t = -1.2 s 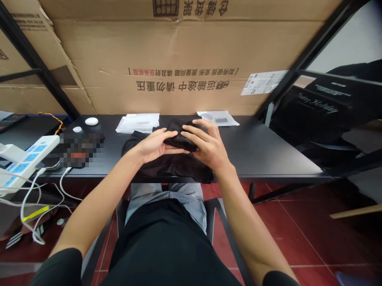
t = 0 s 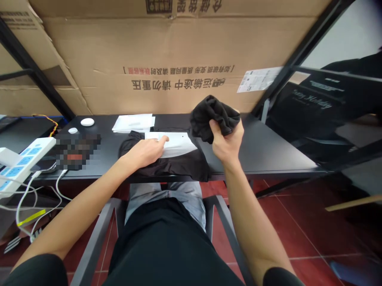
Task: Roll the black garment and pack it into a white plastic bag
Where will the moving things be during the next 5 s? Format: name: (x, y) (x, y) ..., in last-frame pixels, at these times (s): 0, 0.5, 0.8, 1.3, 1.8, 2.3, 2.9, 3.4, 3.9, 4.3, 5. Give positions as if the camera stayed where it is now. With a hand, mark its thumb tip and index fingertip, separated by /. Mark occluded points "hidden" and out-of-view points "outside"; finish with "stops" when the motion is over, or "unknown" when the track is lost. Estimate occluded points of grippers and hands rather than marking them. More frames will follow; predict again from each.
black garment: (214, 118) (167, 152) (169, 151) (172, 147) (171, 147) hidden hidden hidden hidden hidden hidden
white plastic bag: (172, 144) (175, 139) (174, 133) (170, 134) (171, 137) (170, 140) (172, 143) (164, 143) (162, 143) (159, 143) (209, 115)
left hand: (162, 149)/(167, 142) (157, 145)/(157, 148) (154, 140)/(156, 140) (164, 143)/(167, 142) (165, 146)/(165, 141) (157, 151)/(150, 158) (162, 150)/(151, 157) (156, 149)/(144, 155) (145, 143)/(132, 149) (150, 141)/(138, 149) (155, 155)/(155, 144)
right hand: (211, 120)/(218, 104) (183, 157)/(157, 152) (184, 151)/(162, 145) (182, 151)/(170, 137) (176, 149)/(176, 147) (172, 153)/(167, 152) (161, 155)/(167, 161) (170, 152)/(175, 157) (191, 147)/(193, 152) (176, 151)/(163, 137) (223, 120)/(212, 112)

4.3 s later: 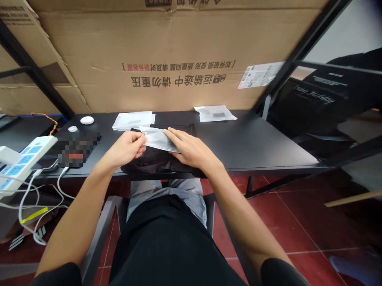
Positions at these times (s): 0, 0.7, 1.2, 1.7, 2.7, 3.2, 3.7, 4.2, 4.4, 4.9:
black garment: (161, 162) (161, 162) (161, 162) (164, 149) (169, 155) (168, 148) (170, 141) (161, 142) (156, 142) (158, 139)
white plastic bag: (160, 139) (210, 111) (216, 110) stops
left hand: (151, 138)/(139, 147) (156, 153)/(155, 142) (154, 125)/(152, 120) (153, 129)/(153, 126) (138, 175)/(145, 162) (134, 148)/(134, 148) (141, 140)/(146, 132) (125, 154)/(133, 146) (122, 151)/(128, 147) (135, 129)/(140, 128)
right hand: (177, 148)/(164, 134) (224, 117)/(213, 109) (194, 118)/(194, 119) (192, 123)/(191, 123) (203, 177)/(196, 163) (208, 148)/(205, 149) (198, 133)/(194, 127) (179, 151)/(172, 138) (162, 156)/(153, 142) (155, 159)/(149, 147)

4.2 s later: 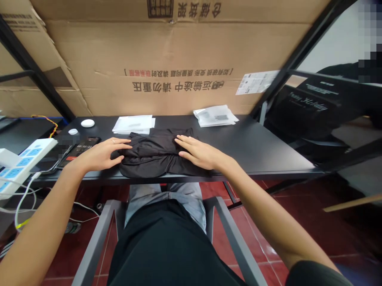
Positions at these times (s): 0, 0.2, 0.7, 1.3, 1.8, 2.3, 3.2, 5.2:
black garment: (162, 145) (156, 146) (160, 143) (167, 145) (166, 144) (184, 145) (179, 140) (168, 155)
white plastic bag: (134, 124) (134, 124) (134, 124) (134, 124) (134, 124) (134, 124) (134, 124) (171, 136)
left hand: (125, 156)/(134, 149) (122, 153)/(129, 150) (136, 132)/(141, 131) (161, 150)/(158, 141) (159, 144)/(157, 145) (181, 149)/(183, 149) (176, 131)/(175, 133) (160, 141)/(165, 143)
right hand: (179, 154)/(172, 141) (162, 159)/(153, 145) (155, 162)/(149, 150) (183, 148)/(170, 147) (180, 153)/(169, 152) (194, 148)/(186, 140) (189, 151)/(181, 135) (182, 157)/(160, 149)

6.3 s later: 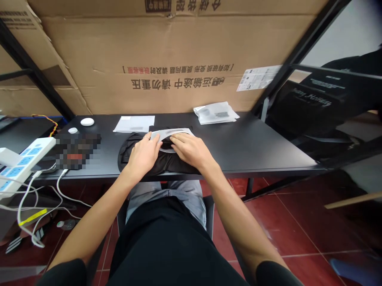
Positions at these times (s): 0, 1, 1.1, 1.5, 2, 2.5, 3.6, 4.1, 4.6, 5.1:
black garment: (166, 162) (166, 162) (166, 162) (166, 162) (166, 162) (166, 162) (166, 152) (167, 147) (170, 154) (170, 154)
white plastic bag: (171, 134) (172, 140) (172, 139) (160, 138) (158, 142) (213, 94) (219, 107) stops
left hand: (161, 143)/(160, 133) (159, 147)/(150, 153) (158, 145)/(149, 153) (146, 139)/(136, 147) (153, 141)/(142, 150) (155, 147)/(147, 158) (152, 128)/(154, 126) (149, 127)/(151, 125) (151, 165)/(156, 146) (139, 169)/(152, 161)
right hand: (173, 144)/(169, 142) (158, 152)/(160, 157) (159, 152)/(162, 157) (176, 145)/(179, 150) (174, 150)/(162, 133) (227, 97)/(220, 90) (184, 127)/(184, 128) (193, 122)/(189, 121) (195, 158)/(188, 146) (203, 165)/(190, 156)

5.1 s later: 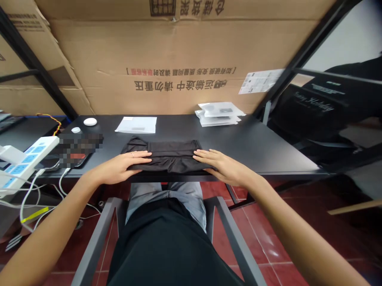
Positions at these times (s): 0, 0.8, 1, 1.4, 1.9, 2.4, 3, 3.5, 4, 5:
black garment: (171, 156) (165, 148) (159, 148) (161, 145) (172, 147) (163, 146) (168, 150) (160, 147) (170, 146) (167, 154)
left hand: (140, 170)/(153, 162) (132, 143)/(123, 147) (133, 151)/(121, 155) (137, 136)/(130, 135) (173, 153)/(171, 144) (157, 148)/(147, 151) (165, 155)/(166, 149) (164, 148)/(156, 146) (152, 136)/(152, 129) unknown
right hand: (204, 168)/(191, 158) (195, 140)/(200, 138) (169, 159)/(163, 145) (144, 174)/(144, 150) (184, 146)/(174, 146) (176, 154)/(167, 154) (182, 154)/(169, 142) (175, 155)/(164, 153) (178, 150)/(170, 142) (169, 156)/(161, 146)

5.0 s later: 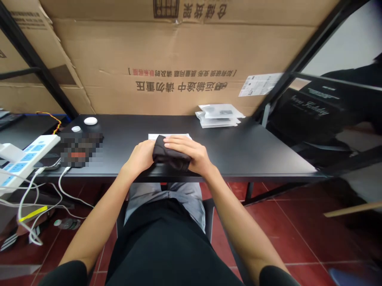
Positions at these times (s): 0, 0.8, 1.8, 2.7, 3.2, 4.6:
black garment: (170, 153) (177, 148) hidden hidden hidden hidden
white plastic bag: hidden (172, 139) (171, 142) (166, 139) (164, 145) (224, 106)
right hand: (171, 156)/(163, 145) (185, 147)/(176, 141) (167, 156)/(166, 155) (172, 149)/(175, 154) (180, 152)/(172, 138) (185, 148)/(183, 137)

